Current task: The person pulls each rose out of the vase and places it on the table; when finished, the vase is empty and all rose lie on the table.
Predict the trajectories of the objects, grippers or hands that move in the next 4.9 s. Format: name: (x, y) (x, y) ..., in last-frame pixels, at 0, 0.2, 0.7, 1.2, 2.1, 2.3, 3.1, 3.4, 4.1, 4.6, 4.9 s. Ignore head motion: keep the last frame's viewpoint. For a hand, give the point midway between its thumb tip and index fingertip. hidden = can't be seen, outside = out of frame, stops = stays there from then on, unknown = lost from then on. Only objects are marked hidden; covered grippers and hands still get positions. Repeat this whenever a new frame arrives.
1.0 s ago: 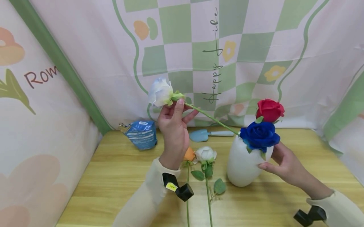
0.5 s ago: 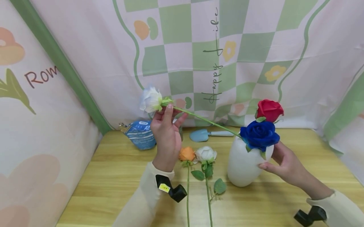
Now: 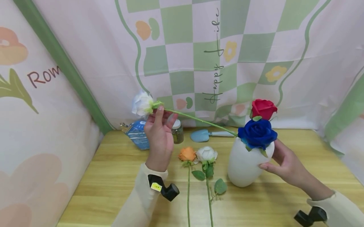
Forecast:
pale blue-white rose: (143, 104) (140, 106) (134, 108) (122, 110) (145, 115) (154, 118) (170, 141) (172, 143) (173, 147) (172, 149) (172, 150)
left hand: (169, 106) (166, 107) (159, 109) (148, 109) (165, 125) (172, 132) (180, 155) (181, 157) (181, 161) (180, 163) (181, 164)

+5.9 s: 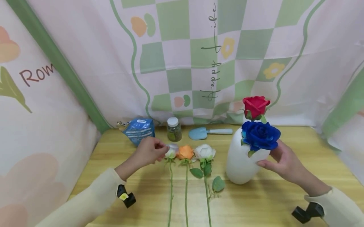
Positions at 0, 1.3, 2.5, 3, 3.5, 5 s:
red rose: (256, 107) (256, 107) (258, 107) (253, 104) (250, 102) (229, 97)
left hand: (176, 151) (239, 123) (262, 122) (259, 119) (258, 119) (246, 112)

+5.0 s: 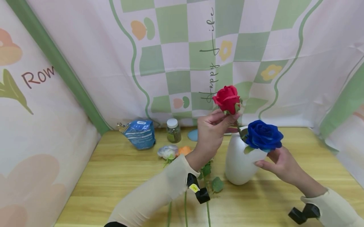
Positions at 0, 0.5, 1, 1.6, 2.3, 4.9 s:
red rose: (227, 99) (225, 98) (220, 95) (210, 94) (210, 94) (180, 88)
left hand: (244, 114) (243, 112) (240, 110) (232, 107) (231, 106) (205, 98)

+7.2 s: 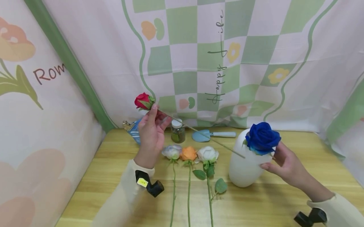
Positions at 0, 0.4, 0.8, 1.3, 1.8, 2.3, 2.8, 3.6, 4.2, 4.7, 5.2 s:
red rose: (144, 102) (150, 106) (166, 114) (167, 131) (162, 144) (161, 149) (160, 152) (159, 154) stops
left hand: (165, 106) (171, 115) (180, 127) (178, 144) (171, 155) (170, 160) (169, 164) (165, 166) (166, 172) (183, 150) (252, 131)

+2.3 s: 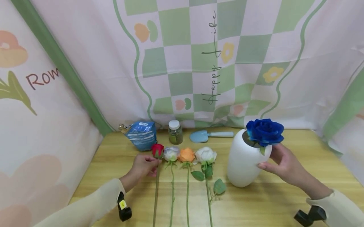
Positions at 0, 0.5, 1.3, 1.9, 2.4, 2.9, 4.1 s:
dark blue rose: (265, 132) (265, 132) (265, 132) (265, 132) (265, 132) (265, 132) (262, 121)
left hand: (168, 162) (167, 165) (163, 168) (164, 174) (180, 151) (247, 131) (259, 132)

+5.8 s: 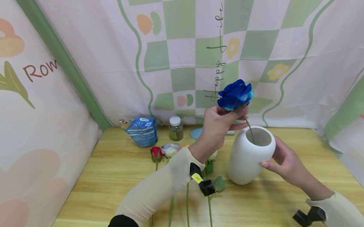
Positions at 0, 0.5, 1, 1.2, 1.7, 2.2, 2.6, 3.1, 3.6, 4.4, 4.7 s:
dark blue rose: (235, 95) (221, 92) (206, 94) (201, 95) (193, 96) (180, 101) (174, 108) (164, 110) (151, 117) (146, 143) (145, 150)
left hand: (251, 106) (240, 100) (228, 100) (223, 101) (215, 101) (200, 104) (195, 109) (186, 113) (169, 126) (155, 156) (151, 162)

